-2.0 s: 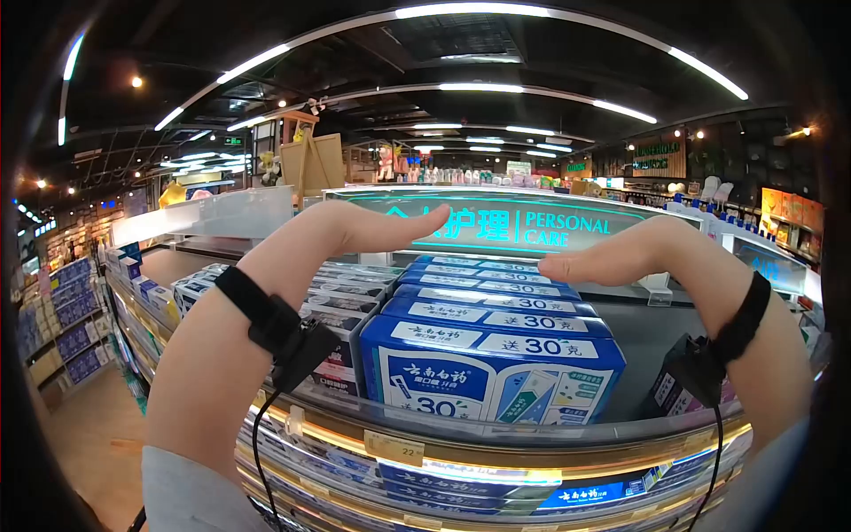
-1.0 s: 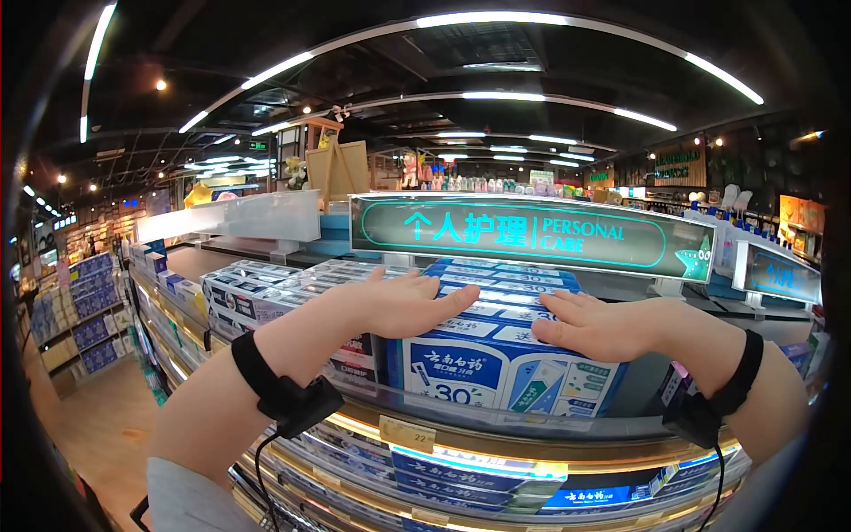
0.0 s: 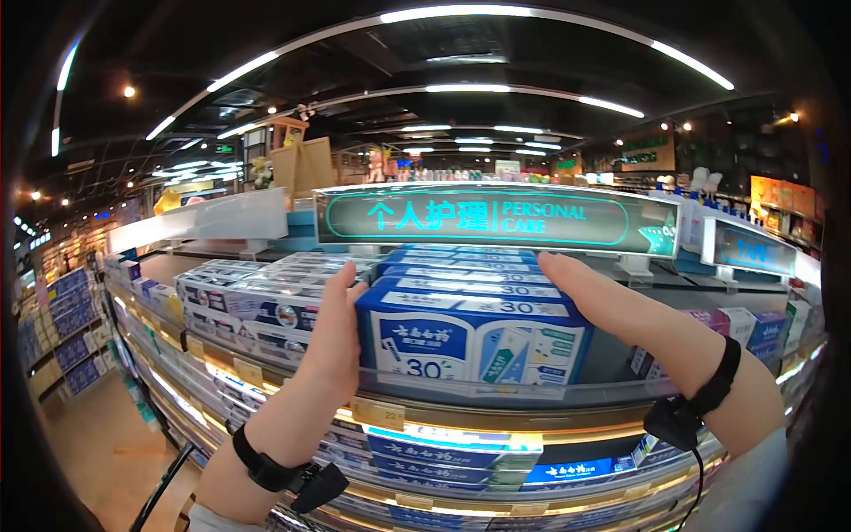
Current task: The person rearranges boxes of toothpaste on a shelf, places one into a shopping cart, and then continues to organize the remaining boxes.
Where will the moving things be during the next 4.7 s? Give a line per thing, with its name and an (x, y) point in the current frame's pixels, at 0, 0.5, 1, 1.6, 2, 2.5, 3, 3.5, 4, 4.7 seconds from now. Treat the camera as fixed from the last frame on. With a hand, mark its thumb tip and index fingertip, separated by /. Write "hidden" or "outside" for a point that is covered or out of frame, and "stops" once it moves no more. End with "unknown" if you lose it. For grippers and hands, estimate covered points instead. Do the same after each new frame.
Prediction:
left hand: (347, 262)/(390, 284) (357, 257)/(402, 283) (360, 230)/(406, 271) (363, 231)/(406, 271) (381, 154)/(379, 198) (449, 201)/(421, 225) unknown
right hand: (542, 259)/(537, 268) (548, 264)/(537, 286) (515, 254)/(534, 262) (505, 272)/(526, 277) unknown

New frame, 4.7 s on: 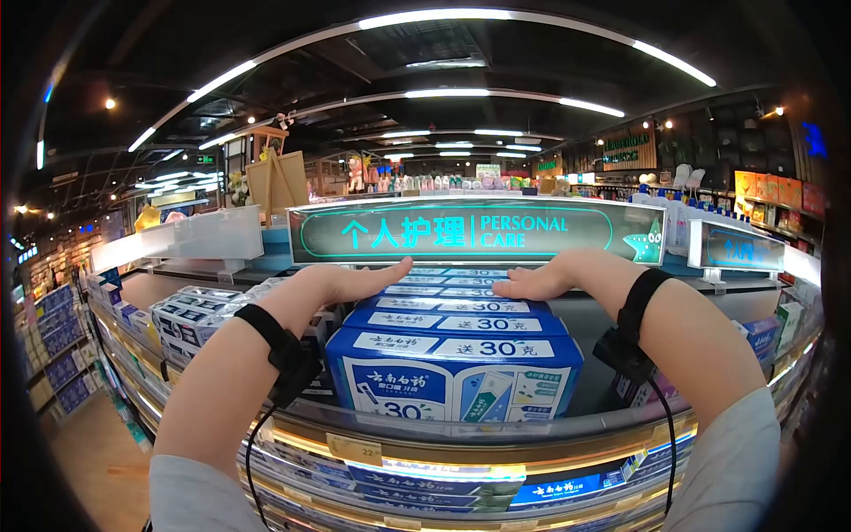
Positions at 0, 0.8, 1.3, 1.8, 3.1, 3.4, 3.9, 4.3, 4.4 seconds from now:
stack of purple and white toothpaste boxes: (644, 390) (644, 390) (644, 390) (644, 390) (644, 390) (644, 390) (644, 390) (644, 390) (701, 373)
left hand: (412, 261)/(390, 277) (370, 317)/(374, 301) (377, 332)/(383, 324) (319, 323)/(333, 285) (295, 320)/(297, 290) (423, 501)/(472, 413) (663, 371)/(621, 351) (672, 326)/(618, 345) (682, 322)/(631, 352)
right hand: (496, 296)/(515, 276) (481, 331)/(501, 300) (499, 335)/(510, 309) (591, 258)/(578, 251) (644, 351)/(605, 328) (771, 378)/(759, 348) (765, 360)/(747, 348) (764, 346)/(736, 342) (762, 338)/(728, 345)

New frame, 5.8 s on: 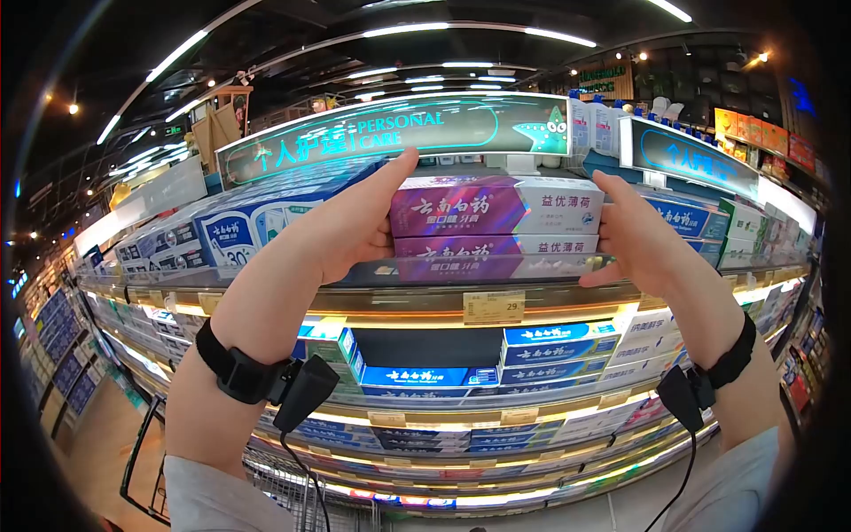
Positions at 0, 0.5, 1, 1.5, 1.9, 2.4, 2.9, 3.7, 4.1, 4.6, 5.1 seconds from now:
yellow price tag marked 29: (493, 307) (493, 307) (493, 307) (493, 307) (493, 307) (493, 307) (490, 307) (474, 307) (472, 305) (441, 306) (445, 307)
left hand: (412, 146)/(427, 205) (399, 216)/(391, 201) (416, 327)/(417, 299) (418, 309)/(416, 292) (420, 310)/(411, 296) (422, 333)/(414, 309) (410, 345)/(408, 308) (405, 349)/(409, 314) (406, 351)/(408, 315) (403, 353)/(409, 314) (403, 347)/(414, 299)
right hand: (593, 172)/(570, 207) (625, 197)/(608, 208) (563, 317)/(555, 299) (550, 309)/(543, 290) (544, 313)/(537, 293) (537, 317)/(519, 297) (519, 313)/(502, 299) (498, 325)/(478, 300) (505, 317)/(471, 309) (463, 326)/(429, 309) (465, 323)/(437, 307)

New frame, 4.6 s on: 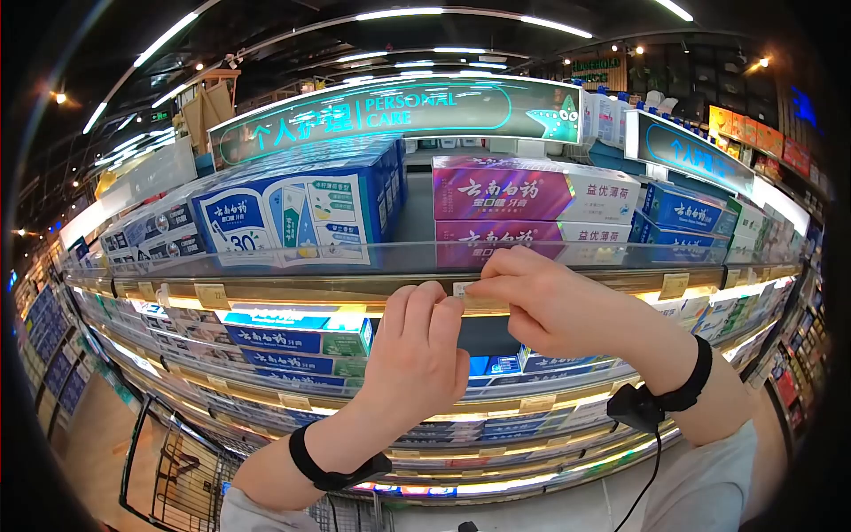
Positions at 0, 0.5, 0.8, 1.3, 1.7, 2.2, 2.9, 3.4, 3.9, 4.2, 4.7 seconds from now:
yellow price tag marked 22: (211, 295) (211, 295) (211, 295) (211, 295) (211, 295) (211, 295) (217, 298) (242, 298) stops
left hand: (443, 346)/(457, 304) (443, 339)/(462, 287) (447, 338)/(463, 283) (388, 379)/(388, 330) (184, 326)/(170, 296) (181, 300)/(170, 287) (174, 306)/(168, 292) (174, 304)/(169, 292) (177, 303)/(172, 288) (181, 312)/(173, 289) (185, 319)/(175, 289)
right hand: (512, 315)/(474, 297) (516, 313)/(484, 295) (528, 308)/(496, 290) (484, 338)/(446, 306) (274, 338)/(247, 302) (245, 314)/(233, 291) (201, 301)/(196, 295) (219, 297)/(215, 290) (214, 299)/(211, 286) (245, 301)/(220, 278) (342, 291)/(329, 218)

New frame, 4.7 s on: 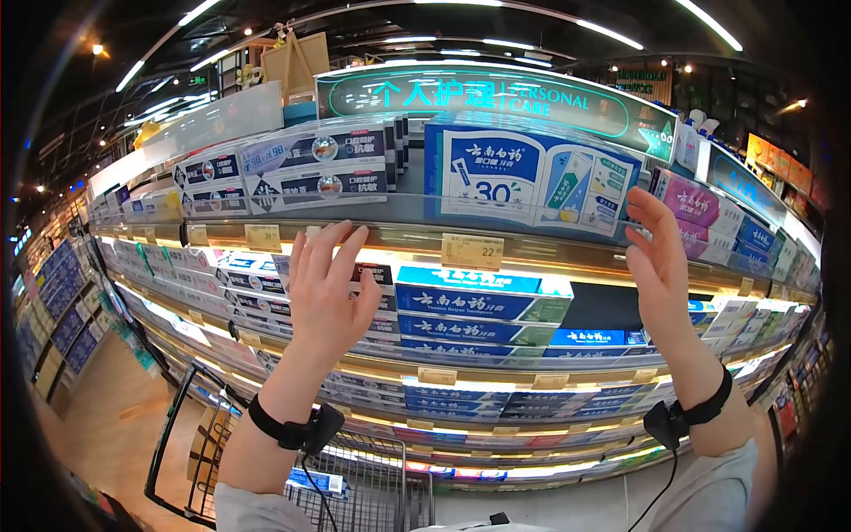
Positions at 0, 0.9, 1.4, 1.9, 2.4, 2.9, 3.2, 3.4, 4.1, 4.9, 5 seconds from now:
black wire shopping cart: (308, 468) (308, 468) (308, 468) (308, 468) (308, 468) (308, 468) (308, 468) (285, 493) (291, 498) (261, 501) (259, 500)
left hand: (362, 273)/(361, 232) (373, 384)/(369, 362) outside/(377, 527) outside outside outside outside outside outside outside outside
right hand: (633, 254)/(634, 194) (611, 384)/(619, 395) (580, 444)/(588, 450) (532, 474)/(536, 476) (433, 483)/(432, 479) (428, 494)/(429, 491) (402, 525)/(398, 509) (393, 529)/(388, 511) outside outside outside/(356, 526)

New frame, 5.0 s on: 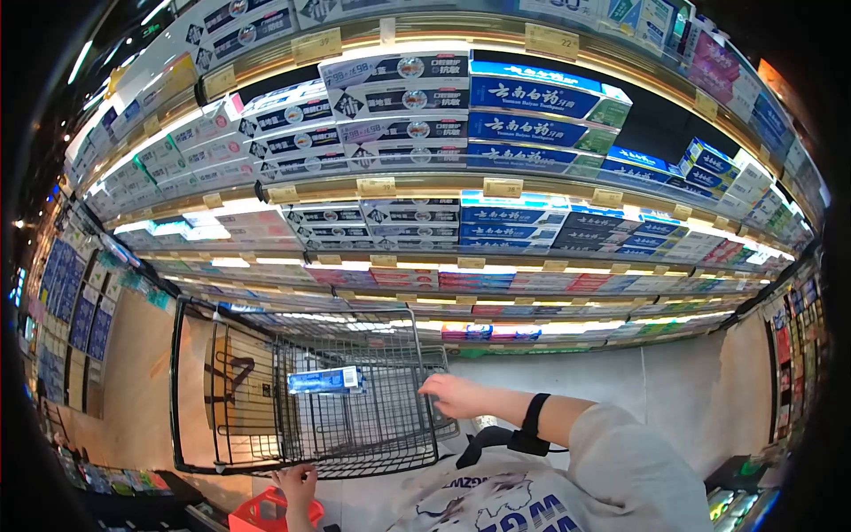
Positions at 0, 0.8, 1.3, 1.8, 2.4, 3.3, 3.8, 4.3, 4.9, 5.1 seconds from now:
left hand: (314, 473)/(312, 470) (425, 268)/(426, 233) (462, 210)/(466, 177) (468, 196)/(467, 174) (468, 201)/(469, 172) (469, 199)/(473, 176) (467, 204)/(471, 174) (471, 199)/(477, 173) (463, 203)/(471, 179) (458, 203)/(467, 178)
right hand: (440, 402)/(424, 390) (546, 214)/(546, 181) (545, 202)/(544, 181) (547, 206)/(545, 189) (547, 209)/(542, 187) (546, 207)/(540, 183) (543, 207)/(535, 180) (535, 203)/(529, 186) (535, 199)/(526, 179) (529, 199)/(520, 180)

